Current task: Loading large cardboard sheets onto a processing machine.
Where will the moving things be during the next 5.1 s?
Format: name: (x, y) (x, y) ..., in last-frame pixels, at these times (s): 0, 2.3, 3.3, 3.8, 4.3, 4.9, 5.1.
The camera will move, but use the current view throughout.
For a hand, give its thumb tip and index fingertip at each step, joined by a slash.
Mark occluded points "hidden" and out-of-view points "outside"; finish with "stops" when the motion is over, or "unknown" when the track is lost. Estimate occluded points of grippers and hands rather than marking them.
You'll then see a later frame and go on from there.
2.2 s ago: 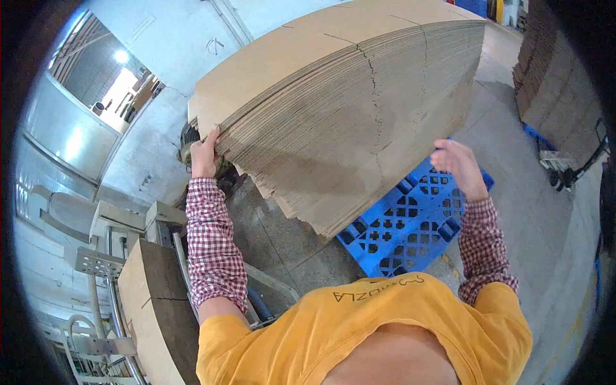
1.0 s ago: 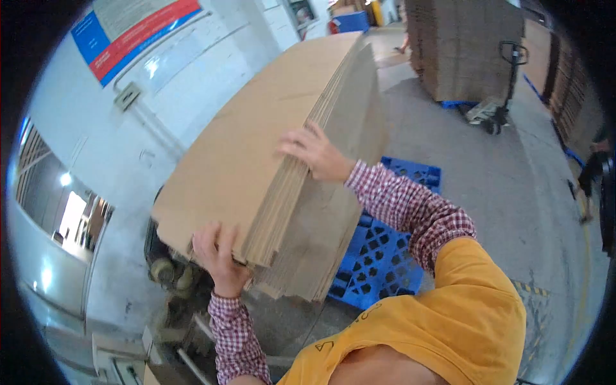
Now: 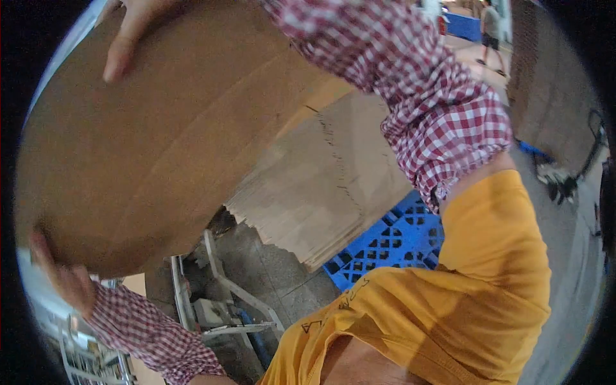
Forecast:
bundle of flat cardboard sheets: (164, 135) (209, 290) outside outside outside outside outside
right hand: (79, 73)/(101, 34) (336, 146)/(330, 138) (285, 153)/(275, 160) (182, 318)/(178, 314) (187, 339)/(189, 338) (160, 340)/(165, 336) (154, 340)/(161, 338)

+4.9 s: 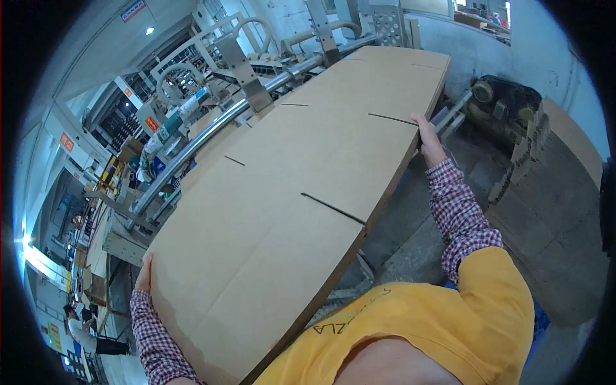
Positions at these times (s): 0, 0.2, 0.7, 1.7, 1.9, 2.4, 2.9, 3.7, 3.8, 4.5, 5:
bundle of flat cardboard sheets: (303, 159) (293, 148) (308, 142) (293, 125) (287, 128) (281, 137) (242, 179) (263, 154) stops
pale wooden block: hidden hidden hidden hidden hidden hidden hidden (190, 246) (190, 246) (183, 248) (189, 229)
left hand: (148, 253)/(156, 252) (155, 230)/(161, 231) (155, 277)/(159, 273) (169, 252)/(174, 249) (165, 256)/(168, 254) (167, 273)/(165, 273) (154, 290)/(158, 275) (180, 263)/(181, 265) (181, 261)/(180, 264) (184, 252)/(185, 244) (189, 240)/(181, 229)
right hand: (412, 114)/(410, 117) (399, 106)/(398, 112) (404, 104)/(404, 109) (364, 108)/(373, 117) (389, 86)/(389, 86) (389, 83)/(394, 81) (370, 106)/(374, 105) (236, 199)/(231, 187) (233, 198)/(229, 186) (243, 183)/(242, 169) (243, 185)/(240, 171)

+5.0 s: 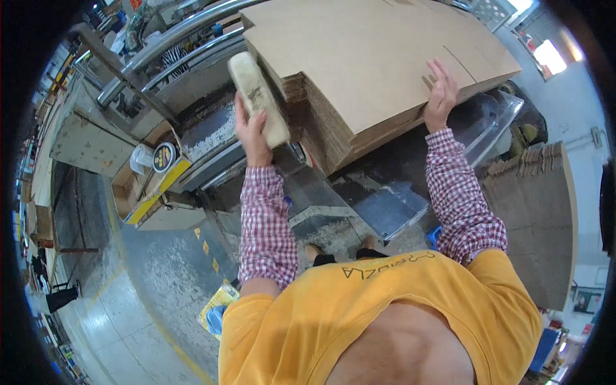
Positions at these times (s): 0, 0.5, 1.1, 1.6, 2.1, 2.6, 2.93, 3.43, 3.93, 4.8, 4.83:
pale wooden block: (258, 99) (290, 100) (477, 115) (453, 88) (498, 96) (505, 88) (502, 83) (499, 83) (495, 77) (517, 85) (521, 87)
left hand: (262, 117)/(236, 97) (307, 151)/(256, 85) (293, 113)/(261, 90) (254, 122)/(253, 91) (258, 121)/(251, 104) (468, 79)/(467, 59) (457, 81)/(453, 63) (459, 82)/(457, 64) (455, 82)/(459, 64) (494, 91)/(484, 66) (506, 98)/(495, 69)
right hand: (443, 84)/(432, 65) (383, 144)/(403, 87) (488, 107)/(489, 119) (464, 85)/(470, 94) (511, 97)/(510, 100) (516, 87)/(521, 101) (509, 80)/(511, 91) (509, 80)/(509, 87) (499, 75)/(506, 84) (526, 88)/(522, 79) (532, 92)/(526, 78)

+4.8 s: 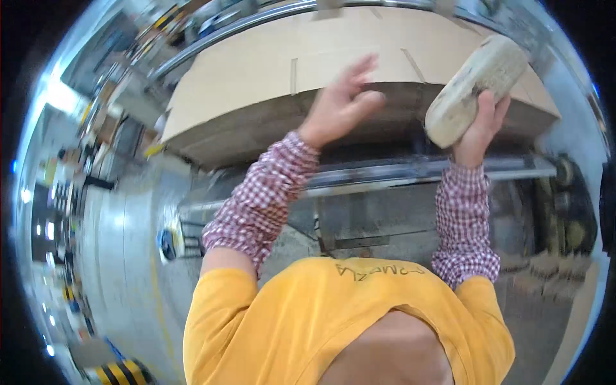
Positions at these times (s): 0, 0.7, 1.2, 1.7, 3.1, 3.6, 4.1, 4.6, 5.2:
pale wooden block: (475, 90) (127, 161) (193, 113) (182, 113) (183, 126) (203, 134) (143, 127) (359, 81) (503, 128)
left hand: (379, 99)/(367, 56) (124, 170)/(129, 157) (190, 116)/(192, 106) (184, 115)/(182, 105) (184, 129)/(188, 123) (199, 132)/(205, 127) (138, 141)/(150, 124) (336, 76)/(350, 52) (352, 111)/(364, 88)
right hand: (486, 92)/(497, 77) (297, 116)/(291, 117) (299, 105)/(303, 108) (294, 105)/(299, 110) (299, 106)/(310, 112) (283, 109)/(318, 119) (183, 149)/(203, 110) (349, 93)/(393, 74) (508, 121)/(515, 141)

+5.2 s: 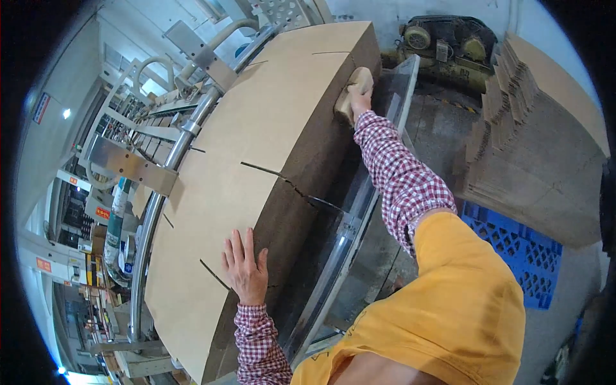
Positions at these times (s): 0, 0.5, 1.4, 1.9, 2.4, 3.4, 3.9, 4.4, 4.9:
pale wooden block: (353, 94) (359, 92) (360, 95) (355, 95) (356, 84) (340, 104) (343, 112) (309, 130) (183, 366)
right hand: (349, 86)/(370, 87) (352, 84)/(372, 90) (356, 86)/(374, 97) (355, 83)/(372, 90) (350, 77)/(368, 78) (335, 97)/(356, 100) (334, 106)/(353, 105) (310, 132)/(299, 122) outside/(163, 364)

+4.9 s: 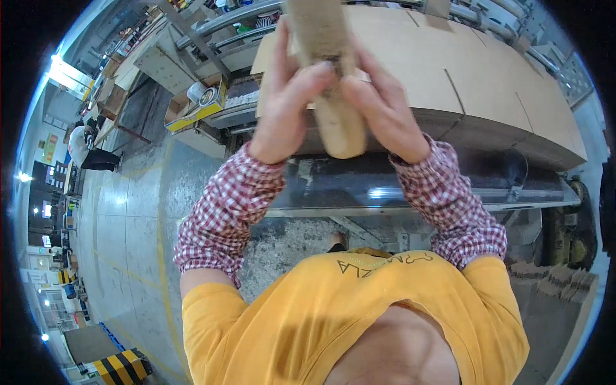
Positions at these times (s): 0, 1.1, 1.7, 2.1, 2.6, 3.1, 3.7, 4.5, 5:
pale wooden block: (327, 72) (260, 101) (247, 94) (244, 88) (238, 122) hidden hidden hidden hidden
left hand: (321, 71)/(289, 28) (258, 96)/(251, 83) (255, 93)/(239, 86) (253, 84)/(245, 75) (216, 75)/(212, 55) (517, 274)/(531, 254) (566, 292)/(576, 273) (558, 291)/(575, 279) (563, 287)/(580, 287)
right hand: (348, 83)/(347, 38) (392, 107)/(374, 125) (411, 109)/(393, 121) (402, 113)/(387, 119) (415, 290)/(402, 279) (408, 371)/(406, 360) (445, 375)/(446, 366) (475, 355)/(472, 347) (424, 378)/(423, 372)

